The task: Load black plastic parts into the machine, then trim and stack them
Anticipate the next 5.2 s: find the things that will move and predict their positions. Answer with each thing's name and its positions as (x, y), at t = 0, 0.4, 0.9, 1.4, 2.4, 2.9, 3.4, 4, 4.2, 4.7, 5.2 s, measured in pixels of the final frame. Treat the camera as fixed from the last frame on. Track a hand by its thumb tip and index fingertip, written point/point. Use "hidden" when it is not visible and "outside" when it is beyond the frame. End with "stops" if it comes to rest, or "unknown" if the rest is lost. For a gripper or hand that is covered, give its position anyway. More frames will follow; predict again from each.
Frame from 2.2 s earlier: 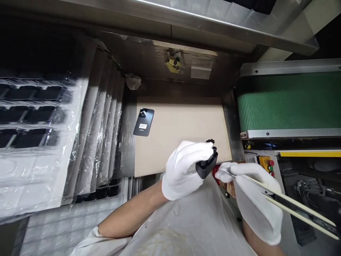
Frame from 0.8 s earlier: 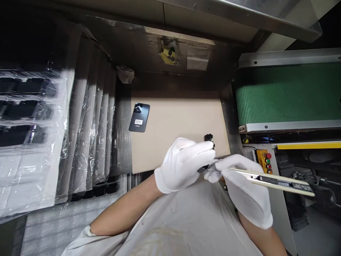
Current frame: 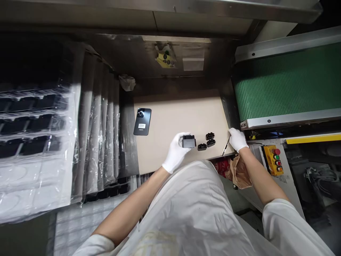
cream utility knife: (227, 144) (227, 144) (232, 137) stops
black plastic part: (189, 142) (196, 135) (199, 134) (196, 138) hidden hidden hidden hidden hidden hidden (197, 139)
left hand: (193, 146)/(189, 134) (194, 138)/(199, 133) (197, 136)/(201, 132) (194, 141)/(199, 138) unknown
right hand: (233, 135)/(229, 132) (224, 146)/(228, 147) (231, 144)/(231, 141) (229, 160)/(226, 158) (261, 188)/(256, 186) outside outside outside outside outside (324, 204)/(316, 199)

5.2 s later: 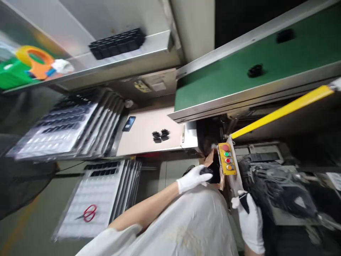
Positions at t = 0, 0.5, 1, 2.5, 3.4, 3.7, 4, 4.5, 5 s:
black plastic part: (158, 140) (158, 140) hidden (175, 160) outside outside outside hidden hidden
black plastic part: (165, 138) (165, 138) (165, 138) (193, 186) outside outside outside hidden hidden
black plastic part: (206, 171) (133, 140) (136, 135) stops
black plastic part: (244, 202) (151, 142) (144, 134) stops
left hand: (214, 176)/(209, 174) (139, 142)/(137, 141) (137, 137)/(139, 135) (176, 159)/(179, 159) outside outside outside outside outside
right hand: (239, 198)/(238, 195) (146, 144)/(148, 142) (141, 135)/(143, 134) (195, 177)/(195, 180) outside outside outside outside outside

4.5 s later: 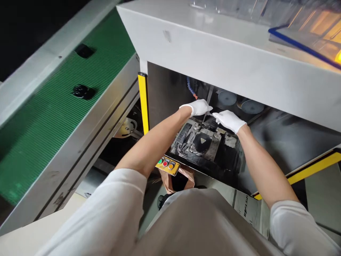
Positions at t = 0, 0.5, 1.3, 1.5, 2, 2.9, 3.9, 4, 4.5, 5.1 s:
black air blow gun: hidden hidden hidden hidden hidden hidden hidden hidden (127, 216) outside
left hand: (213, 110)/(208, 114) (210, 107)/(207, 115) (201, 104)/(200, 114) (178, 116)/(184, 122) (142, 219)/(147, 220) (129, 228)/(134, 230) unknown
right hand: (212, 114)/(216, 123) (215, 117)/(215, 124) (226, 114)/(218, 122) (226, 113)/(219, 121) (218, 112)/(219, 119) (158, 183)/(160, 165) unknown

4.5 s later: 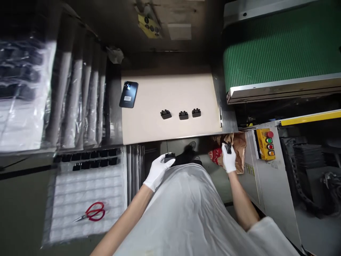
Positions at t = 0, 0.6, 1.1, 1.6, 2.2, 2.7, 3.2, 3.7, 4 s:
black plastic part: (169, 156) (158, 174) (159, 203) (124, 179) outside outside stops
black plastic part: (166, 114) (166, 114) (166, 114) (166, 114) (166, 114) (166, 114) (165, 114) (150, 166) (154, 172)
black air blow gun: (228, 147) (195, 172) (199, 177) (185, 166) (169, 147) (174, 151) (198, 155) (194, 156) (189, 159)
left hand: (176, 159)/(172, 155) (165, 174)/(163, 169) (161, 204)/(164, 193) (125, 182)/(127, 171) outside unknown
right hand: (222, 146)/(223, 145) (196, 176)/(201, 177) (200, 183)/(205, 184) (186, 170)/(190, 172) (165, 152)/(168, 148) (171, 154)/(172, 152) (195, 158)/(193, 155) (194, 160)/(201, 161) (189, 164)/(194, 166)

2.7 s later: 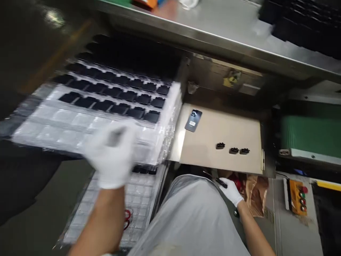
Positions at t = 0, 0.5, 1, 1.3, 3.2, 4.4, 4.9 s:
black plastic part: (221, 146) (221, 147) (208, 195) (203, 199) hidden hidden hidden
black air blow gun: (221, 182) (242, 193) (243, 195) (237, 196) (263, 200) hidden hidden
right hand: (220, 185)/(217, 182) (240, 195)/(236, 191) (243, 199)/(248, 202) (237, 201)/(241, 204) (256, 195)/(260, 196) unknown

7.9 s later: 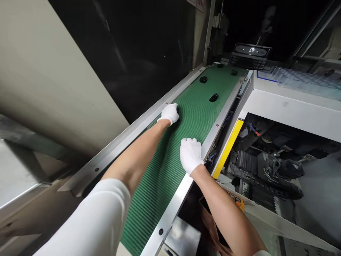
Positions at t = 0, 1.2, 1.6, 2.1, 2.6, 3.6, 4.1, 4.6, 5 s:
cream utility knife: (169, 252) (169, 252) (169, 252) (169, 252) (169, 252) (169, 252) (169, 252) (169, 252) (167, 241)

